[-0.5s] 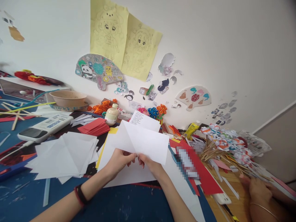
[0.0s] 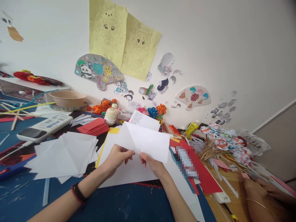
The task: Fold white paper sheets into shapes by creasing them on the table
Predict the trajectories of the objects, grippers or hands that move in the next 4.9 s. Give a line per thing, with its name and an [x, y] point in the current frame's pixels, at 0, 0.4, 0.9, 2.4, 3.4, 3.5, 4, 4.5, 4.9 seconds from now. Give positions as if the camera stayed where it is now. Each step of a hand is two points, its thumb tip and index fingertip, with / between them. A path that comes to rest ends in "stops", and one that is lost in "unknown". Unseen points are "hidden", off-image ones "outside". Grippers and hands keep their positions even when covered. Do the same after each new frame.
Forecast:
creased white paper sheet: [143, 142] [146, 141] [150, 138] [144, 142] [143, 141] [143, 141] [142, 141] [140, 140] [138, 139]
left hand: [135, 152]/[133, 157] [133, 149]/[130, 156] [124, 140]/[124, 143] [139, 149]/[135, 162] stops
right hand: [141, 153]/[142, 162] [144, 152]/[145, 160] [148, 150]/[149, 158] [142, 152]/[139, 158] [141, 153]/[143, 158] [142, 153]/[143, 157] [143, 153]/[143, 154] [147, 151]/[148, 151] [152, 149]/[153, 150]

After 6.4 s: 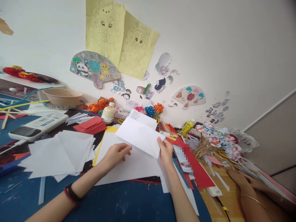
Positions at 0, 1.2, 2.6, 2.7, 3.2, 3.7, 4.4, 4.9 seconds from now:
creased white paper sheet: [140, 137] [137, 140] [137, 145] [139, 141] [137, 142] [134, 153] [134, 159] [133, 170]
left hand: [133, 146]/[132, 151] [135, 148]/[133, 151] [132, 144]/[129, 153] [130, 142]/[126, 151] [117, 139]/[115, 144] [116, 130]/[117, 134] [115, 135]/[112, 138] [120, 142]/[113, 144]
right hand: [158, 138]/[156, 137] [153, 139]/[152, 139] [144, 153]/[142, 136] [148, 147]/[145, 137] [154, 142]/[151, 140] [155, 146]/[150, 144] [158, 148]/[150, 145] [150, 146]/[147, 139]

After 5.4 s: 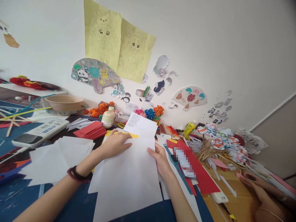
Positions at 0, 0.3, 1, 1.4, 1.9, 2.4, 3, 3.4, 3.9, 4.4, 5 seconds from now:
creased white paper sheet: [130, 175] [132, 175] [130, 175] [129, 176] [130, 176] [130, 176] [135, 174] [135, 175] [136, 177] [135, 174] [132, 167]
left hand: [130, 142]/[131, 140] [132, 143]/[132, 146] [135, 148]/[135, 153] [135, 148]/[134, 152] [136, 148]/[136, 153] [132, 143]/[130, 145] [128, 145]/[118, 148] [125, 146]/[117, 149] [124, 146]/[116, 149] [124, 146]/[116, 151] [121, 147]/[111, 152]
right hand: [149, 148]/[147, 142] [147, 144]/[148, 136] [138, 149]/[136, 154] [137, 148]/[136, 153] [137, 149]/[136, 155] [140, 145]/[138, 150] [143, 144]/[139, 145] [140, 145]/[137, 139] [140, 145]/[137, 140] [146, 143]/[142, 138] [137, 152]/[135, 143]

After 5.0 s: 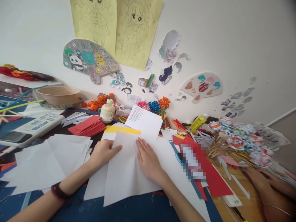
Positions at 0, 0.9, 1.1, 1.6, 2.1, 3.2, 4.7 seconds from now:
creased white paper sheet: [134, 168] [131, 161] [130, 162] [130, 153] stops
left hand: [121, 145]/[110, 152] [123, 146]/[110, 154] [122, 145]/[112, 154] [119, 144]/[107, 151] [124, 140]/[117, 148] [122, 147]/[111, 154] [123, 157]/[108, 161]
right hand: [139, 151]/[137, 140] [141, 150]/[137, 141] [144, 150]/[138, 140] [147, 147]/[143, 140] [144, 148]/[139, 141] [142, 147]/[139, 139] [140, 167]/[143, 143]

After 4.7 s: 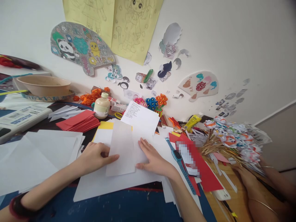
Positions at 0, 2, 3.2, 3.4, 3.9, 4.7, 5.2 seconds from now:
creased white paper sheet: [126, 150] [120, 146] [129, 154] [130, 154] [130, 152] [126, 154] [123, 152]
left hand: [118, 155]/[101, 159] [116, 141]/[118, 140] [110, 151]/[131, 144] [111, 152]/[132, 144] [113, 154]/[133, 146] [125, 149]/[126, 140] [122, 147]/[121, 144]
right hand: [136, 164]/[139, 141] [133, 158]/[132, 163] [142, 144]/[135, 143] [143, 143]/[135, 142] [141, 146]/[134, 145] [139, 147]/[132, 148] [139, 148]/[138, 159]

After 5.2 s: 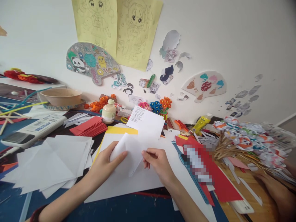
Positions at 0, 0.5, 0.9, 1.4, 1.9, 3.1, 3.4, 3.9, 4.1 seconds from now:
creased white paper sheet: [128, 155] [128, 155] [128, 155] [128, 155] [128, 161] [128, 160] stops
left hand: [127, 150]/[127, 147] [127, 151]/[125, 149] [127, 151]/[125, 148] [130, 153]/[128, 149] [131, 155]/[131, 153] [131, 157]/[130, 155] [131, 156]/[129, 155] [127, 156]/[125, 155] [126, 156]/[124, 155]

